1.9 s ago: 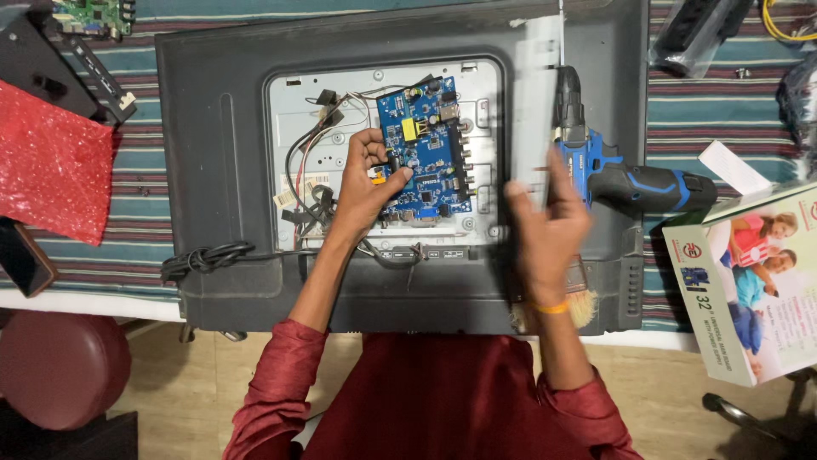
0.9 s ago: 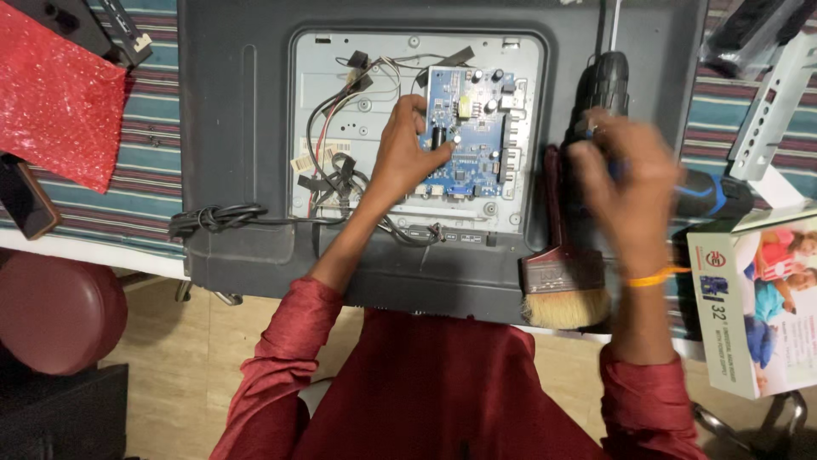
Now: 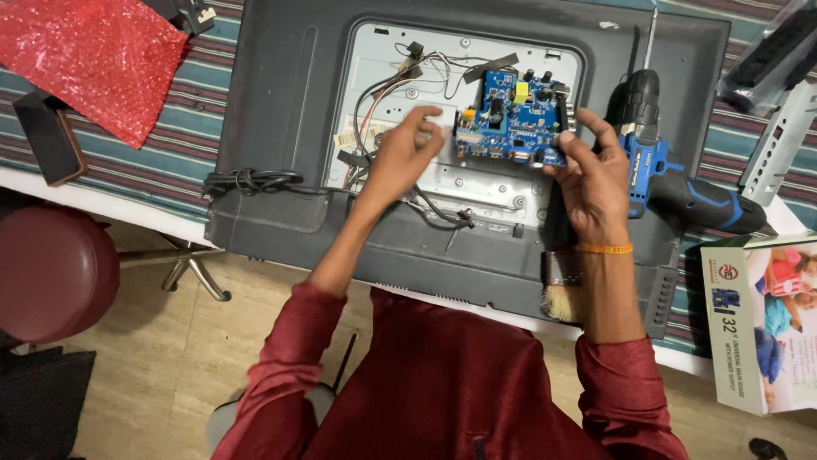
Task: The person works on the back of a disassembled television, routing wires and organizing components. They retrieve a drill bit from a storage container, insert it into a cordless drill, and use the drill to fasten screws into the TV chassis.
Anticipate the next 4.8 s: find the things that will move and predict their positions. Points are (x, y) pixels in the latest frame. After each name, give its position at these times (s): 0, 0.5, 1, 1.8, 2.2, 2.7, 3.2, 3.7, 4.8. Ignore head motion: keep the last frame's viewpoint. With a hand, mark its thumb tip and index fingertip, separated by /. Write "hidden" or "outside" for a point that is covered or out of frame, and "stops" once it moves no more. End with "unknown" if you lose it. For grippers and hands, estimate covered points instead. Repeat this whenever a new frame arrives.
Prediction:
bundled black power cord: (255, 183) (255, 183) (255, 183) (255, 183) (255, 183) (255, 183) (255, 183) (269, 198) (264, 202)
short black cable with connector: (431, 213) (392, 234) (389, 226) (398, 217) (405, 229) (335, 80) (438, 181) stops
left hand: (443, 137)/(438, 115) (420, 226)/(397, 210) (387, 201)/(386, 199) (428, 285)/(415, 242) (404, 214)/(415, 204) (360, 73)/(354, 76) (395, 147)/(378, 146) (385, 200)/(389, 195) (376, 217)/(374, 204)
right hand: (569, 136)/(579, 112) (565, 142)/(579, 119) (557, 171)/(568, 148) (478, 223)/(482, 209) (496, 236)/(498, 225) (509, 235)/(517, 220) (392, 219)/(401, 191) (399, 207)/(400, 191) (399, 198)/(394, 201)

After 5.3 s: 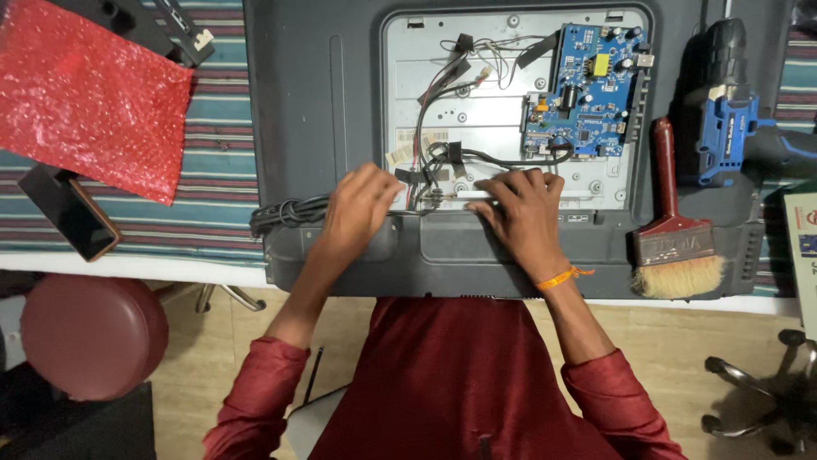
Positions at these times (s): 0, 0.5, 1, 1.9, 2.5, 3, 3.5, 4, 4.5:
bundled black power cord: (294, 213) (270, 209) (261, 207) (257, 205) (258, 204) (247, 227) stops
left hand: (405, 190)/(397, 182) (375, 172)/(365, 162) (434, 199)/(430, 195) (429, 200)/(427, 190) (430, 199)/(428, 191) (436, 258)/(423, 221) (420, 209)/(419, 199) (418, 206)/(417, 198) (421, 215)/(419, 207)
right hand: (468, 205)/(481, 186) (465, 200)/(486, 193) (461, 200)/(488, 192) (559, 192)/(567, 187) (570, 191)/(571, 184) (469, 279)/(494, 221) (449, 259)/(462, 213) (546, 233)/(546, 223) (477, 319)/(479, 315)

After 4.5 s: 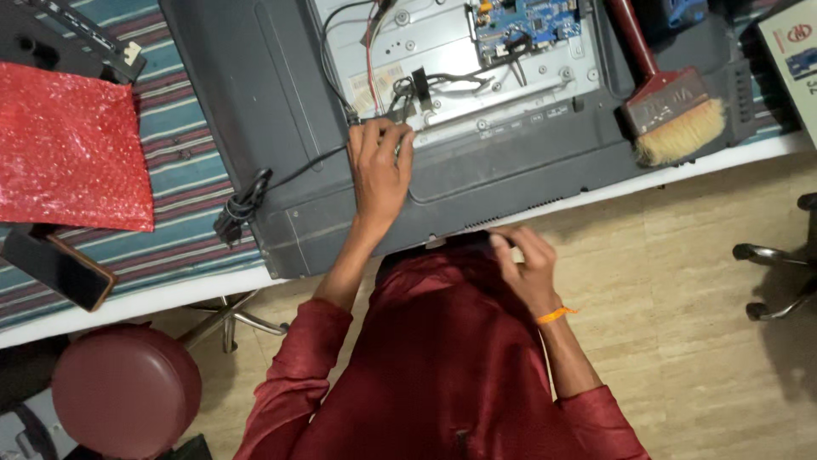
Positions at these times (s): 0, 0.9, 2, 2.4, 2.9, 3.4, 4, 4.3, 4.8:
left hand: (412, 137)/(408, 130) (388, 229)/(359, 201) (491, 220)/(489, 207) (614, 272)/(615, 259) outside outside outside outside outside
right hand: (496, 235)/(497, 231) (471, 285)/(467, 275) (535, 264)/(533, 253) (602, 270)/(609, 256) outside outside outside outside outside

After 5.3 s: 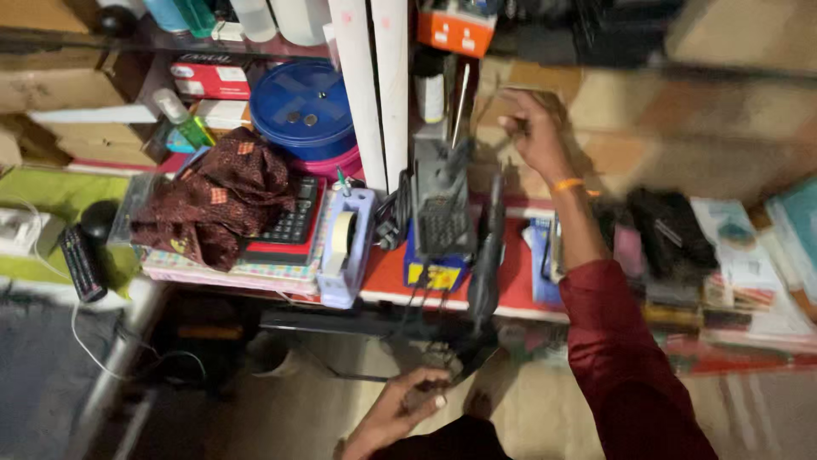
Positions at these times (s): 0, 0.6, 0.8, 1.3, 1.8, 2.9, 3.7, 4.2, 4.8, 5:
pair of white paper cups with yellow and teal print: (430, 96) (445, 91) (439, 84) (485, 87) (513, 95) (431, 202) stops
red, white and black cup: hidden hidden hidden hidden hidden hidden (481, 154) (485, 176) (522, 235) (493, 283)
left hand: (441, 400)/(445, 379) (473, 369)/(471, 349) (491, 360)/(486, 339) (504, 372)/(499, 352) (505, 386)/(500, 367) (471, 409)/(466, 395) (493, 429)/(490, 415) (522, 455)/(518, 438) (492, 441)/(487, 431) (490, 446)/(483, 443)
right hand: (507, 118)/(504, 94) (444, 117)/(435, 88) (445, 109)/(441, 89) (486, 119)/(481, 90) (497, 125)/(500, 107) (410, 122)/(420, 129) (468, 176)/(498, 132) (498, 206)/(510, 151) (521, 267)/(527, 215) (493, 314)/(511, 258)

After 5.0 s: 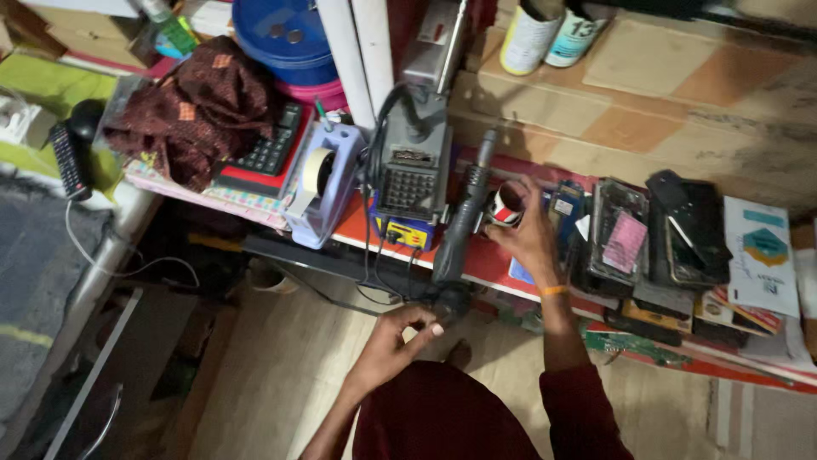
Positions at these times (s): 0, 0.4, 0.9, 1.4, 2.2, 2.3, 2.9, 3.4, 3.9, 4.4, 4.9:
red, white and black cup: (507, 206) (455, 242) (455, 242) (455, 242) hidden hidden hidden hidden hidden hidden hidden
grey soldering iron stand: (412, 158) (412, 158) (412, 158) (339, 212) (332, 240) (339, 239) (337, 223) (346, 210) (364, 214) (381, 212) (388, 162)
clear plastic storage box: (429, 45) (429, 45) (429, 45) (429, 45) (427, 136) (435, 127) (440, 109) (462, 104) (483, 121) (519, 161) (513, 203)
left hand: (438, 330)/(434, 326) (252, 309)/(274, 318) (284, 277)/(288, 276) (312, 246)/(299, 222) (300, 260)/(303, 224) (302, 258)/(309, 222) (305, 241)/(313, 207) (319, 227)/(329, 199) (336, 229)/(350, 201) (348, 224)/(363, 193) (362, 177)/(371, 148)
right hand: (487, 226)/(523, 176) (465, 204)/(474, 167) (371, 142)/(341, 121) (330, 245)/(355, 213) (389, 169)/(427, 149) (398, 152)/(436, 139) (457, 59)/(482, 62) (456, 61)/(505, 30) (469, 76)/(526, 48) (506, 151)/(564, 124) (497, 227)/(582, 209)

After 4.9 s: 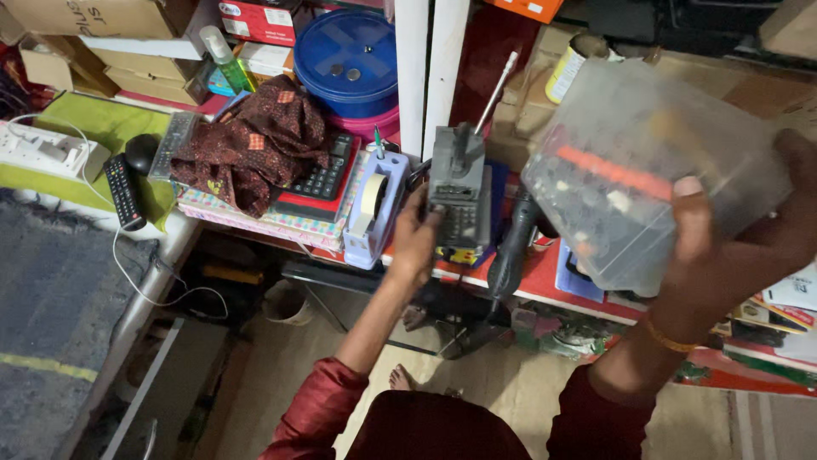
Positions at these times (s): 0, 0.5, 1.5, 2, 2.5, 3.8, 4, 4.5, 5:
grey soldering iron stand: (458, 189) (438, 148) (325, 142) hidden hidden hidden hidden hidden hidden
clear plastic storage box: (648, 176) (626, 166) (516, 126) outside outside hidden hidden hidden hidden
left hand: (442, 209)/(435, 182) (424, 164)/(418, 145) (278, 196)/(276, 182) outside outside unknown
right hand: (683, 193)/(767, 151) (657, 166)/(711, 125) (529, 170)/(551, 113) outside outside unknown

